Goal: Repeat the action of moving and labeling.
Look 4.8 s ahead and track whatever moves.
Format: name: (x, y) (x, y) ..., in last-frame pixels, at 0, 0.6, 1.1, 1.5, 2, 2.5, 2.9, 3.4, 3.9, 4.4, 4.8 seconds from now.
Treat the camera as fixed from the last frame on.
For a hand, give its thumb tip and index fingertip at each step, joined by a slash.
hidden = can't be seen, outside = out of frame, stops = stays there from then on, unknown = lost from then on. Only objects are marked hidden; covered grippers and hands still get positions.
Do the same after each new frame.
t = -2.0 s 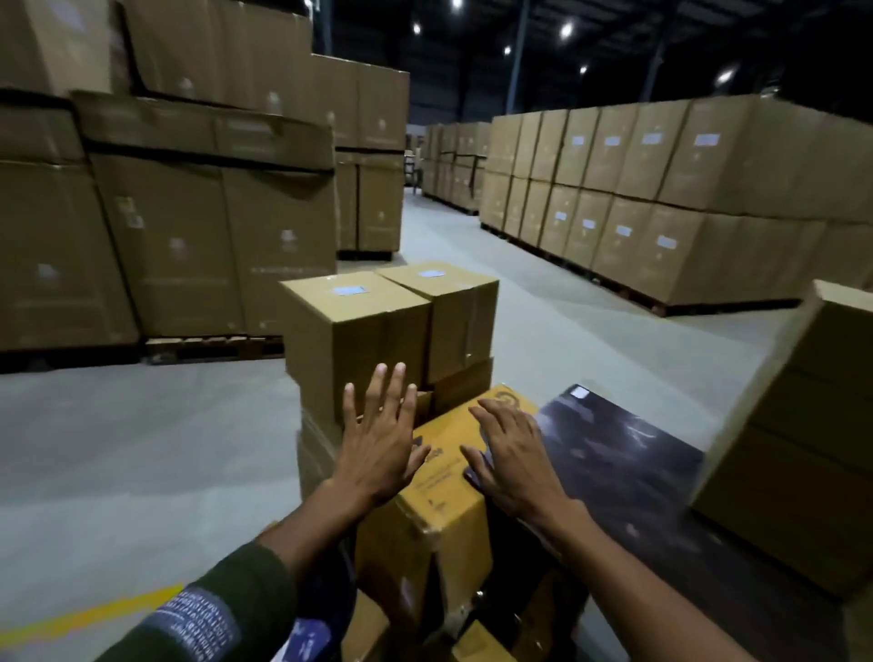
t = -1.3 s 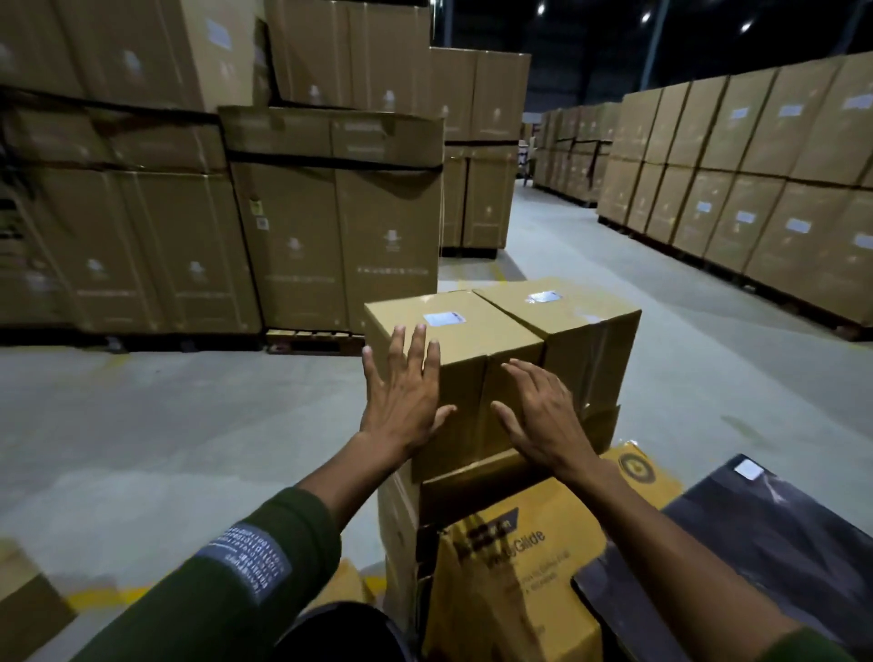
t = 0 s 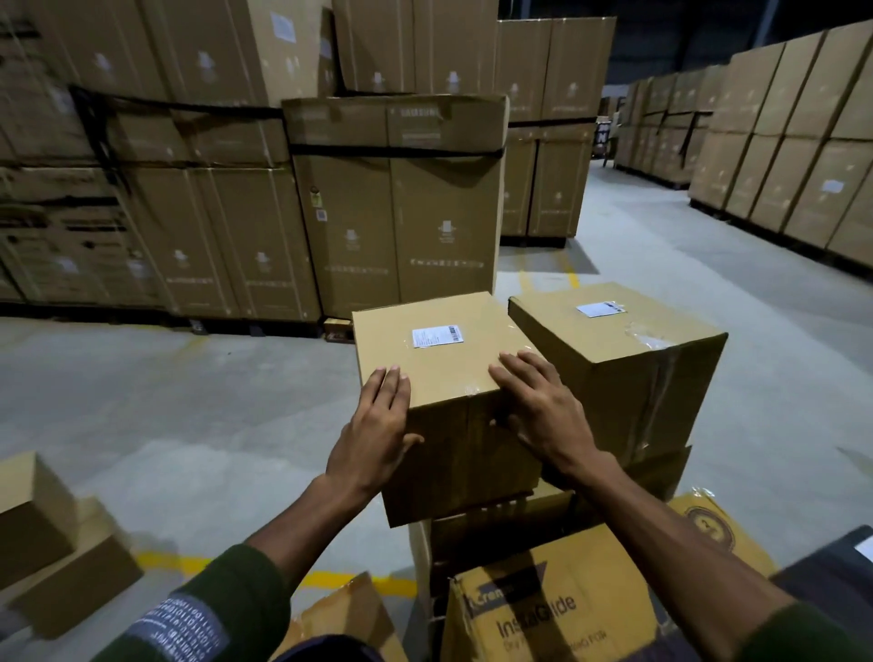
brown cardboard box: (447, 403) (371, 382) (597, 484) outside outside outside outside stops
white barcode label: (436, 336) (326, 296) (580, 370) outside outside outside outside outside outside outside outside
left hand: (414, 443)/(402, 378) (267, 472)/(256, 375) (419, 583)/(440, 455) outside outside outside outside outside outside outside outside
right hand: (505, 421)/(495, 363) (442, 438)/(419, 357) outside/(813, 580) unknown

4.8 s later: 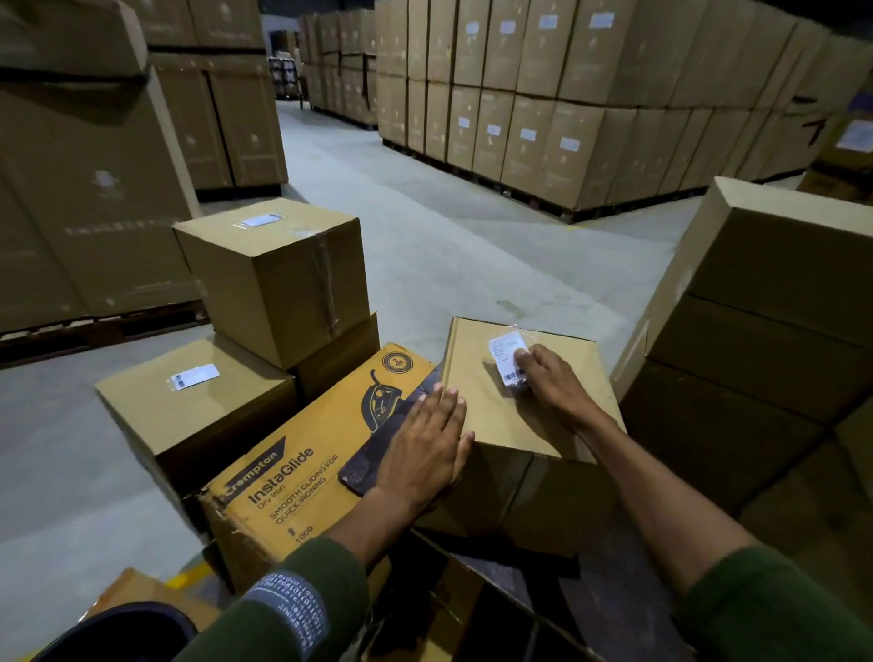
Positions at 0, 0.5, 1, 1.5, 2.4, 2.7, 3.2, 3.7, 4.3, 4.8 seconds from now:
brown cardboard box: (527, 433) (527, 433) (527, 433) (527, 433) (527, 433) (527, 433) (527, 433) (527, 433) (527, 433) (533, 396)
white barcode label: (509, 358) (523, 361) (536, 362) (539, 363) (179, 493) outside hidden hidden hidden hidden
left hand: (471, 425)/(458, 406) (468, 425)/(456, 409) (468, 430)/(457, 409) (467, 433)/(457, 404) (79, 592)/(51, 547) outside outside (158, 582)/(135, 517) (477, 472)/(463, 408) (488, 416)/(508, 372)
right hand: (520, 348)/(526, 374) (534, 351)/(541, 376) (545, 354)/(552, 378) (546, 351)/(552, 375) (210, 502)/(213, 523) (47, 660)/(62, 661) outside (226, 537)/(223, 517) (545, 460)/(549, 437) (583, 437)/(591, 403)

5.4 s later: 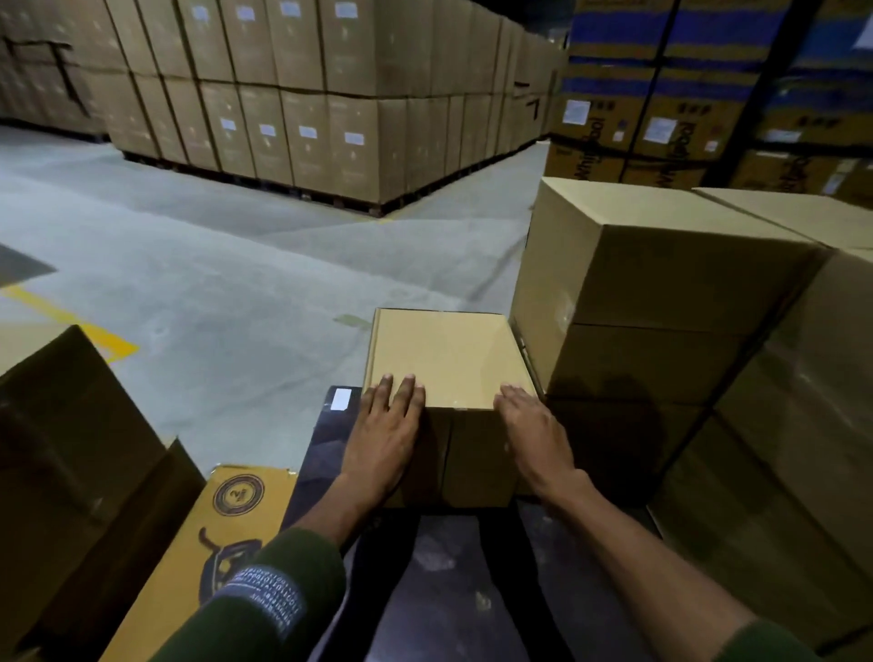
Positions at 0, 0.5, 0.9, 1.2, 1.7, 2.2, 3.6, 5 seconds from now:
brown cardboard box: (447, 401) (451, 394) (451, 392) (447, 383) stops
brown cardboard box: (61, 464) (61, 464) (61, 464) (61, 464) (61, 464) (61, 464) outside outside
white barcode label: outside outside outside outside outside outside outside (499, 607)
left hand: (397, 428)/(415, 381) (403, 417)/(417, 370) (411, 412)/(421, 365) (419, 439)/(409, 376) (335, 627)/(301, 547) outside outside outside
right hand: (518, 425)/(499, 385) (513, 412)/(497, 378) (511, 421)/(497, 396) (497, 428)/(494, 390) (432, 567)/(414, 532) (200, 581)/(163, 517) (7, 466)/outside outside

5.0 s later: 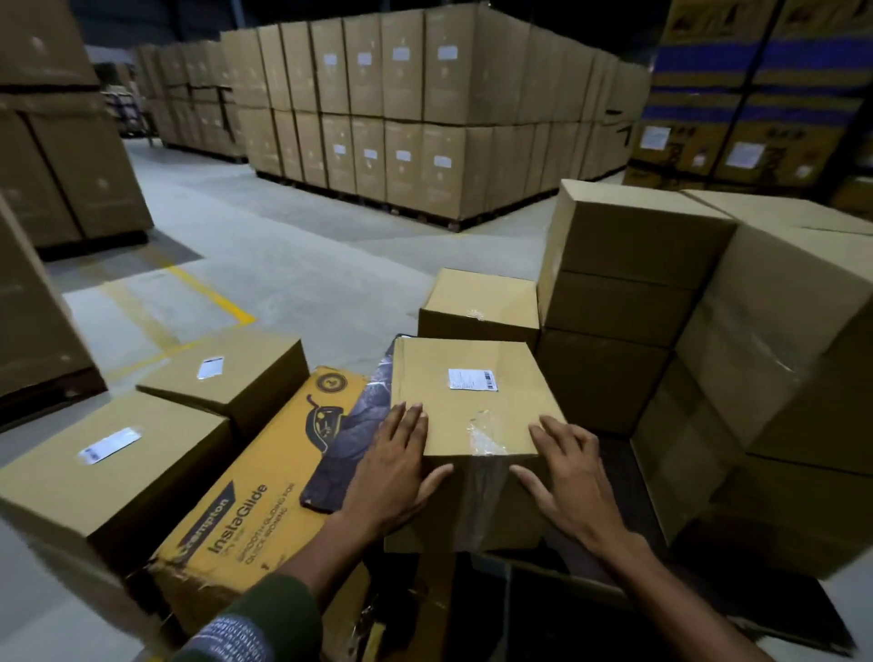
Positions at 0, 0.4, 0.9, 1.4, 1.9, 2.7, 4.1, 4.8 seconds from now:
white barcode label: (472, 379) (471, 379) (464, 379) (466, 380) (463, 374) (487, 366) (464, 372) (483, 371)
left hand: (451, 459)/(421, 409) (424, 432)/(413, 419) (425, 440)/(411, 417) (424, 439)/(410, 414) (426, 441)/(412, 416) (426, 444)/(412, 422) (428, 447)/(413, 420) (425, 439)/(416, 423)
right hand: (515, 467)/(534, 430) (501, 388)/(503, 381) (469, 384)/(473, 366) (466, 390)/(468, 370) (467, 388)/(471, 360) (495, 369)/(494, 379) (471, 370)/(469, 376) (489, 375)/(484, 379)

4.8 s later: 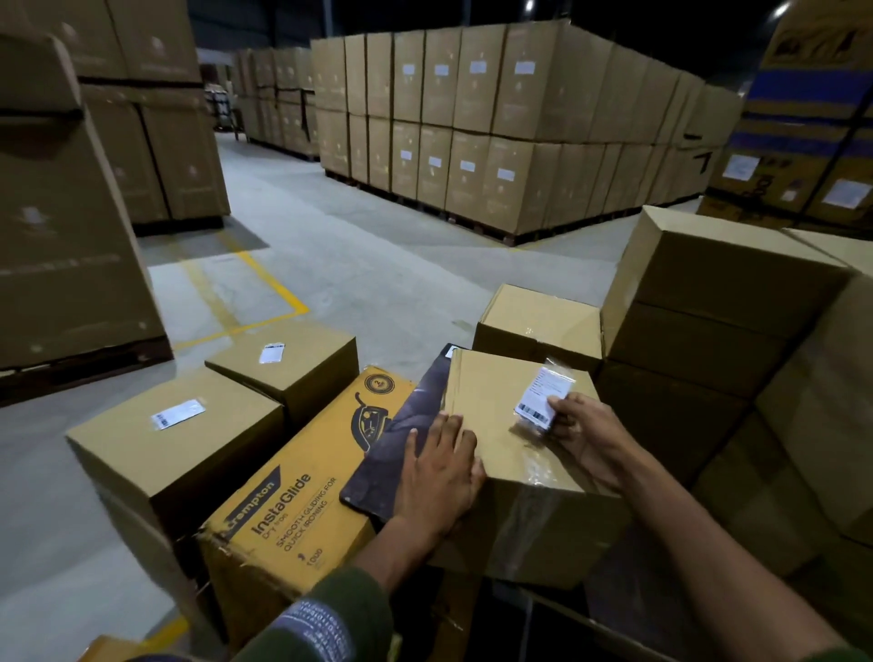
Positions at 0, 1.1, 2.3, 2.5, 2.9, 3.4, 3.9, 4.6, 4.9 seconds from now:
brown cardboard box: (525, 464) (525, 464) (525, 464) (525, 464) (525, 464) (521, 471) (535, 477) (655, 498) (687, 493)
white barcode label: (544, 397) outside hidden hidden hidden hidden hidden hidden hidden
left hand: (477, 458)/(467, 439) outside outside/(165, 629) (329, 626)/(297, 547) (493, 551)/(467, 477) (485, 497)/(467, 417) (497, 500)/(487, 431) (603, 501)/(605, 444) (631, 489)/(634, 439)
right hand: (549, 402)/(543, 405) (199, 661)/(185, 660) (299, 632)/(287, 614) (416, 561)/(404, 541) (600, 507)/(593, 486) (569, 513)/(584, 445) (587, 517)/(602, 458) (724, 546)/(712, 490) (739, 546)/(736, 483)

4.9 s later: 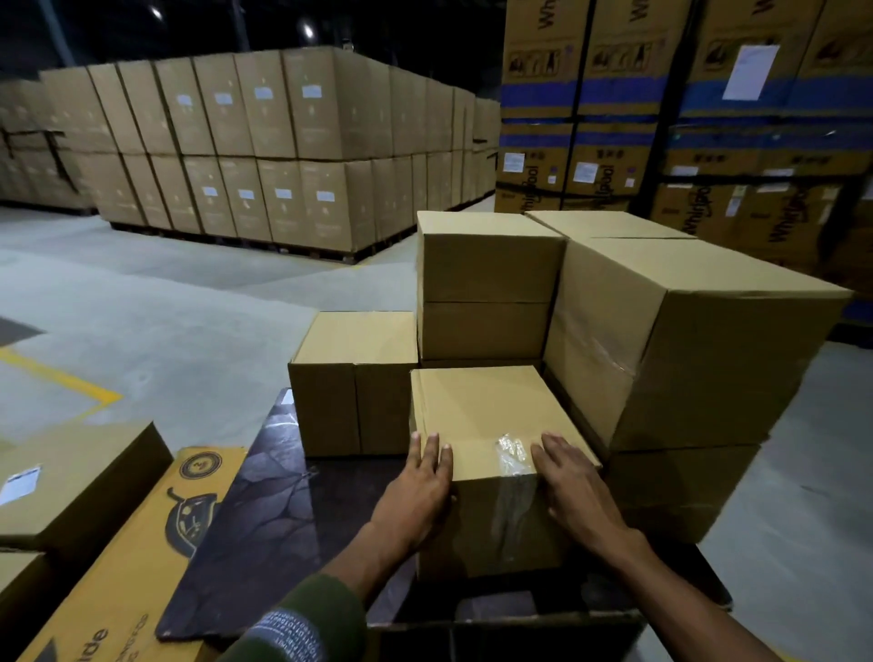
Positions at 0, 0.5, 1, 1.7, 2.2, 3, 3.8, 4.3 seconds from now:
brown cardboard box: (496, 468) (508, 456) (517, 452) (517, 452) (517, 452) hidden hidden hidden
brown cardboard box: (22, 598) (22, 598) (22, 598) (22, 598) (22, 598) outside outside outside
left hand: (452, 485)/(445, 435) (461, 473)/(457, 426) (464, 485)/(456, 426) (262, 572)/(221, 521) outside outside outside outside
right hand: (549, 494)/(535, 439) (554, 492)/(543, 431) (552, 491)/(538, 435) (338, 481)/(330, 453) (115, 555)/(110, 526) outside outside outside

